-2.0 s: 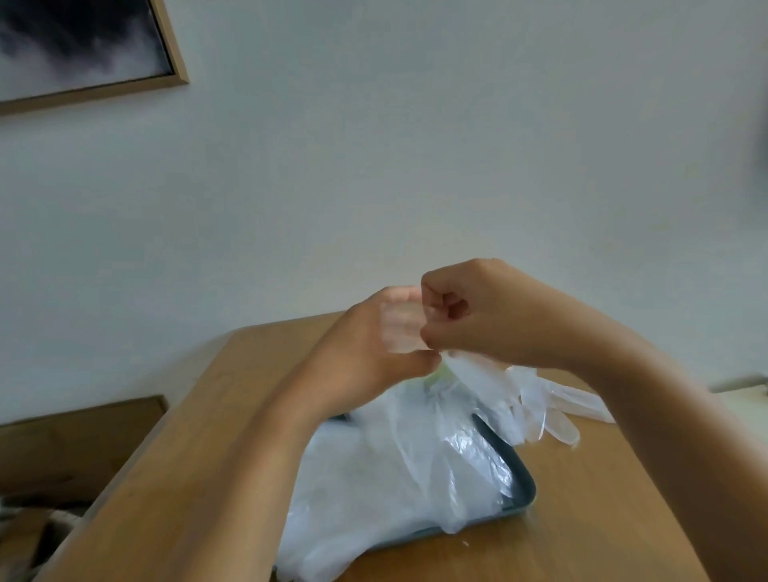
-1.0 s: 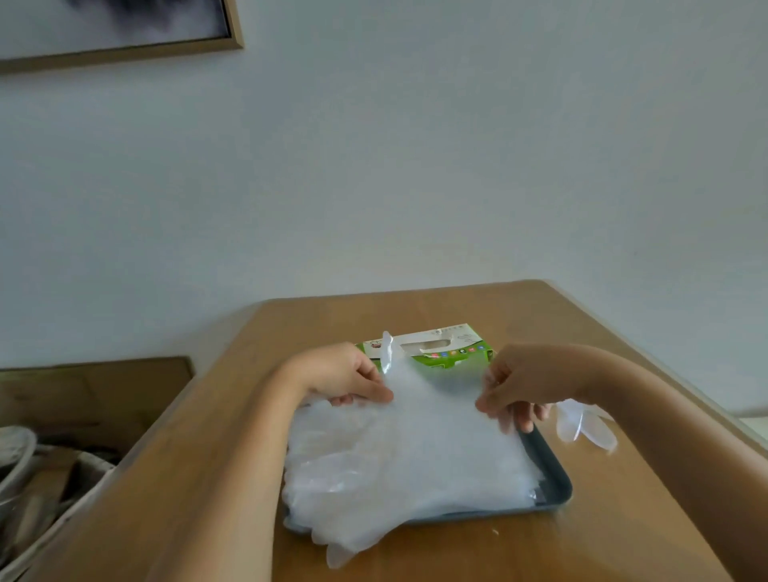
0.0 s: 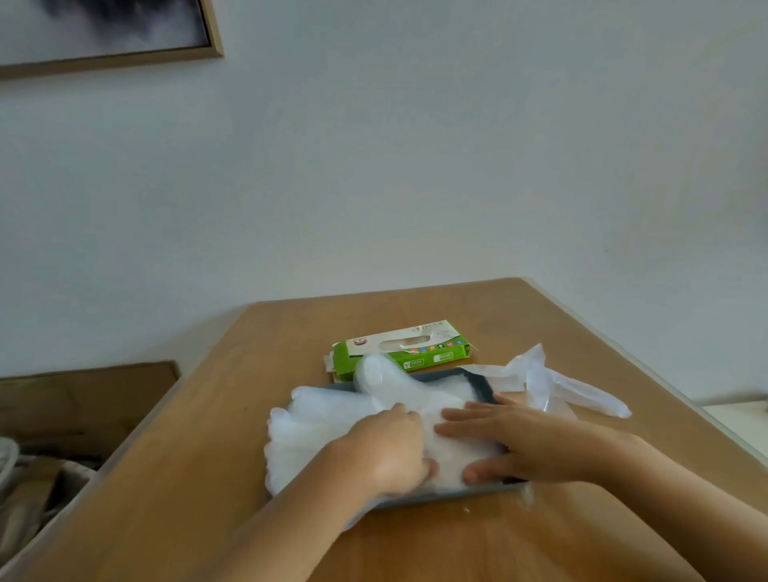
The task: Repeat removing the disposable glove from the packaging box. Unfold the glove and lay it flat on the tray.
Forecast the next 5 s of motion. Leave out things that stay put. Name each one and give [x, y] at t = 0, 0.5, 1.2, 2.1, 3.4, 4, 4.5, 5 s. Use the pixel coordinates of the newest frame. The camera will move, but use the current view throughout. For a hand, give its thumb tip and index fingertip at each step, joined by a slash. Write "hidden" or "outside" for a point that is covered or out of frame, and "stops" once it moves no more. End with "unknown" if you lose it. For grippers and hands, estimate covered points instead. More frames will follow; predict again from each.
clear disposable plastic glove: [390, 414] [398, 444] [398, 444] hidden hidden hidden hidden hidden
clear disposable plastic glove: [546, 384] [546, 384] [466, 340] [345, 412] [404, 443] [382, 451] [385, 436] [385, 436]
left hand: [439, 450]/[416, 433] [362, 464]/[350, 425] [435, 353]/[411, 317] [361, 352]/[349, 355] [414, 444]/[399, 390] [329, 475]/[321, 405] [348, 348]/[358, 333] [365, 357]/[366, 334]
right hand: [454, 465]/[426, 417] [467, 404]/[458, 384] [444, 293]/[448, 308] [395, 342]/[398, 353] [413, 405]/[417, 352] [434, 460]/[407, 392] [427, 318]/[413, 326] [411, 342]/[411, 345]

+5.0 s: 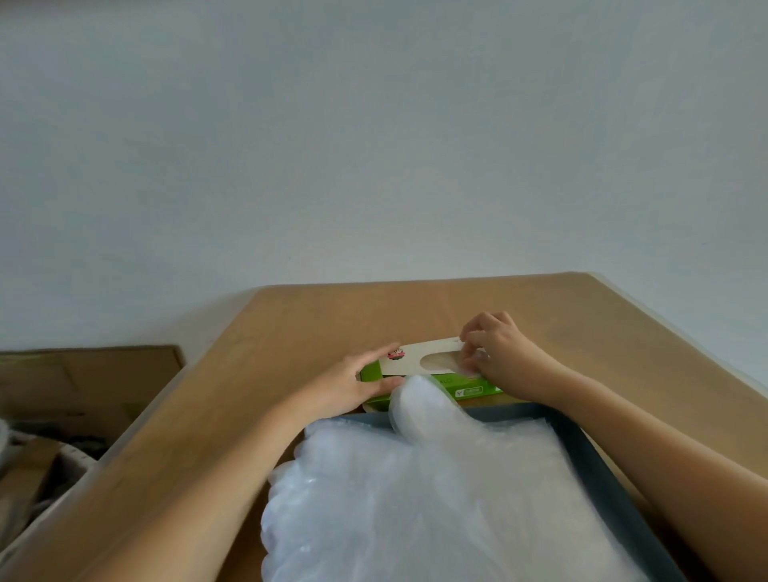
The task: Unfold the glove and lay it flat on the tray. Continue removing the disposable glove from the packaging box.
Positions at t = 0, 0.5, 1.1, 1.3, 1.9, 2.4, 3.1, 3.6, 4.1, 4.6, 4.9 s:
clear disposable plastic glove: hidden hidden [454, 356] [469, 340] [454, 315] [433, 338] [386, 342] [360, 355] [459, 356] [536, 338] [554, 404]
clear disposable plastic glove: hidden hidden hidden [469, 340] [471, 331] [463, 341] [467, 346] [512, 344] [541, 370] stops
left hand: [404, 376]/[403, 341] [406, 379]/[404, 340] [407, 379]/[405, 341] [411, 380]/[408, 342] [427, 338]/[412, 293] [404, 306]/[399, 324] [389, 281]/[357, 317] [378, 290]/[381, 261] [491, 328]/[488, 341] [573, 438]/[585, 320] [540, 437]/[556, 306]
right hand: [462, 357]/[460, 358] [455, 373]/[448, 362] [464, 340]/[467, 349] [496, 307]/[487, 315] [480, 264]/[475, 279] [467, 288]/[466, 297] [460, 313]/[454, 302] [503, 340]/[481, 337] [522, 230]/[466, 307] [530, 293]/[505, 267] [532, 347]/[492, 357]

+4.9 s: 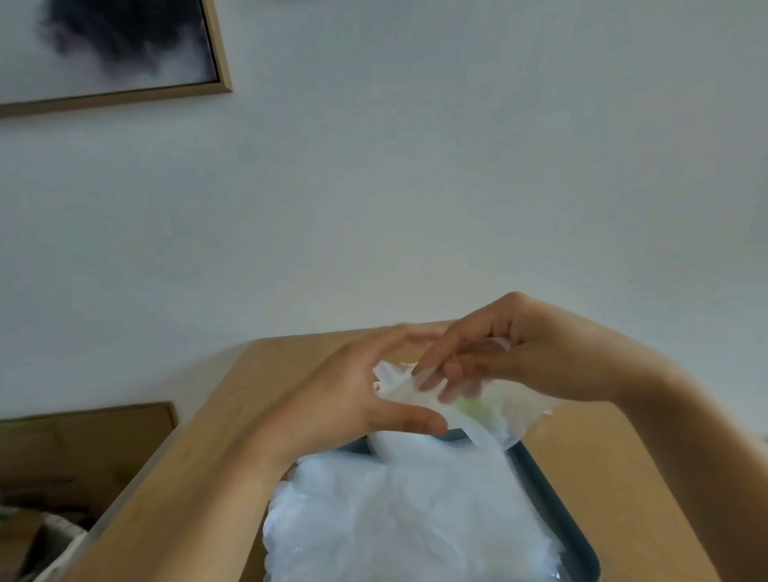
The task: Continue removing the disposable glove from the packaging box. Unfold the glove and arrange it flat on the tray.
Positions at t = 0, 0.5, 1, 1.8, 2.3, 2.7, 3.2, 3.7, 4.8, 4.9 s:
clear disposable plastic glove: [468, 406] [416, 417] [394, 513] [417, 533] [399, 540] [409, 549] [420, 526] stops
clear disposable plastic glove: [461, 384] [461, 384] [461, 384] [461, 384] [461, 384] [461, 384] [461, 384] [480, 372] [412, 350] [405, 356]
left hand: [452, 424]/[458, 338] [348, 393]/[367, 379] [300, 454]/[313, 429] [423, 559]/[417, 549] [372, 539]/[403, 516] outside/[425, 514] [397, 462]/[404, 451] [463, 402]/[435, 343] [339, 294]/[361, 295] [330, 298]/[359, 299]
right hand: [442, 365]/[416, 373] [466, 326]/[439, 319] [445, 447]/[429, 436] [414, 454]/[401, 434] [420, 512]/[389, 458] [449, 556]/[408, 478] [471, 420]/[466, 396] [503, 357]/[489, 362] [440, 354]/[409, 384] [446, 356]/[410, 379]

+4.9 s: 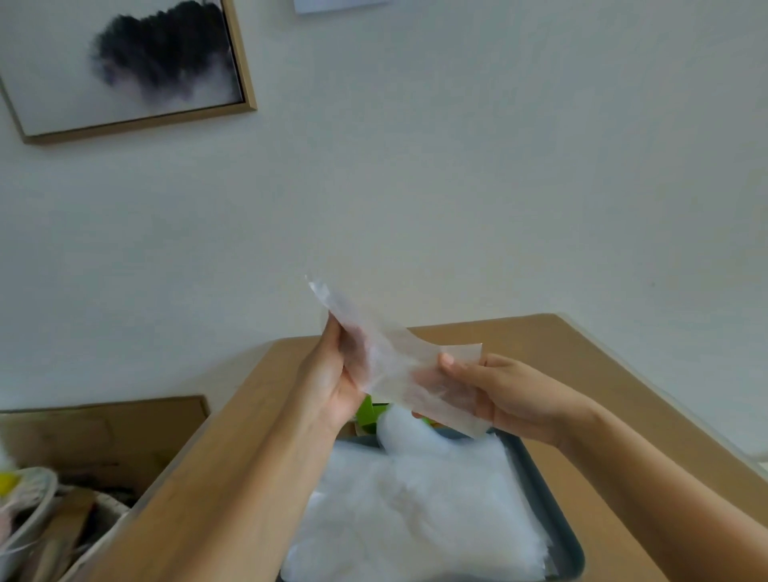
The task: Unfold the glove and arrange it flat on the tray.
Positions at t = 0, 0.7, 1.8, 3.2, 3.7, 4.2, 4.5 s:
clear disposable plastic glove: [396, 360] [436, 406] [378, 460] [439, 504] [430, 507] [413, 515] [413, 514]
left hand: [339, 304]/[365, 305] [343, 333]/[350, 312] [369, 391]/[353, 404] [466, 544]/[445, 427] [462, 535]/[432, 434] [342, 575]/[363, 460] [379, 427]/[378, 391]
right hand: [441, 359]/[410, 380] [446, 351]/[453, 372] [450, 378]/[463, 418] [477, 480]/[503, 481] [466, 549]/[425, 462] [488, 563]/[427, 464] [447, 406]/[435, 389]

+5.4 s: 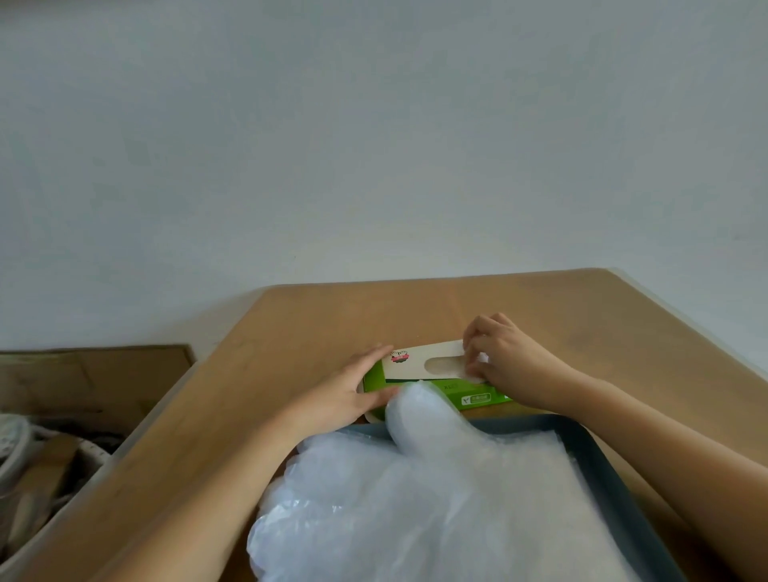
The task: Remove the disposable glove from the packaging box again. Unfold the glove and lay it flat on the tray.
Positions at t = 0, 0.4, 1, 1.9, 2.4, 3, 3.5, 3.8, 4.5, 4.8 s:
clear disposable plastic glove: [462, 364] [468, 353] [527, 315] [468, 392] [504, 382] [477, 377] [426, 453] [425, 500] [444, 508] [448, 508]
left hand: [402, 386]/[395, 342] [402, 388]/[402, 346] [408, 330]/[427, 319] [427, 301]/[420, 316] [483, 275]/[497, 300] [496, 418]/[486, 399] [360, 469]/[365, 428] [339, 482]/[349, 469] [458, 536]/[427, 536] [450, 537]/[450, 500]
right hand: [462, 365]/[463, 366] [481, 333]/[483, 343] [552, 217]/[527, 240] [531, 377]/[558, 383] [510, 337]/[507, 355] [647, 269]/[565, 329] [540, 450]/[573, 480] [569, 543]/[583, 537] [454, 445]/[501, 441] [449, 415]/[427, 408]

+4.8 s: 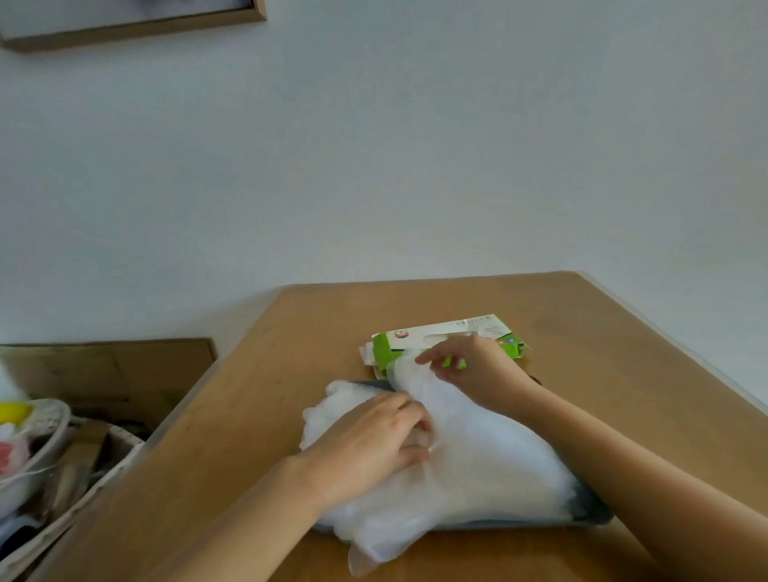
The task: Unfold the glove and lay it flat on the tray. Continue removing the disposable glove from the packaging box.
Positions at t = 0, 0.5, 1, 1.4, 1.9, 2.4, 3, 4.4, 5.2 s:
clear disposable plastic glove: [438, 456] [421, 450] [431, 446] stops
clear disposable plastic glove: hidden hidden hidden hidden [442, 340] [440, 342] [463, 327] [467, 302] [469, 314]
left hand: [436, 440]/[437, 421] [438, 470]/[416, 393] [409, 350]/[400, 325] [403, 360]/[403, 326] [402, 360]/[408, 329] [403, 359]/[409, 328] [403, 360]/[409, 328] [391, 294]/[392, 291] [472, 287]/[464, 296]
right hand: [437, 368]/[421, 364] [430, 483]/[401, 414] [464, 341]/[455, 334] [452, 349]/[450, 343] [450, 334]/[449, 337] [446, 345]/[451, 347] [489, 298]/[480, 310] [471, 277]/[465, 271] [467, 298]/[474, 299]

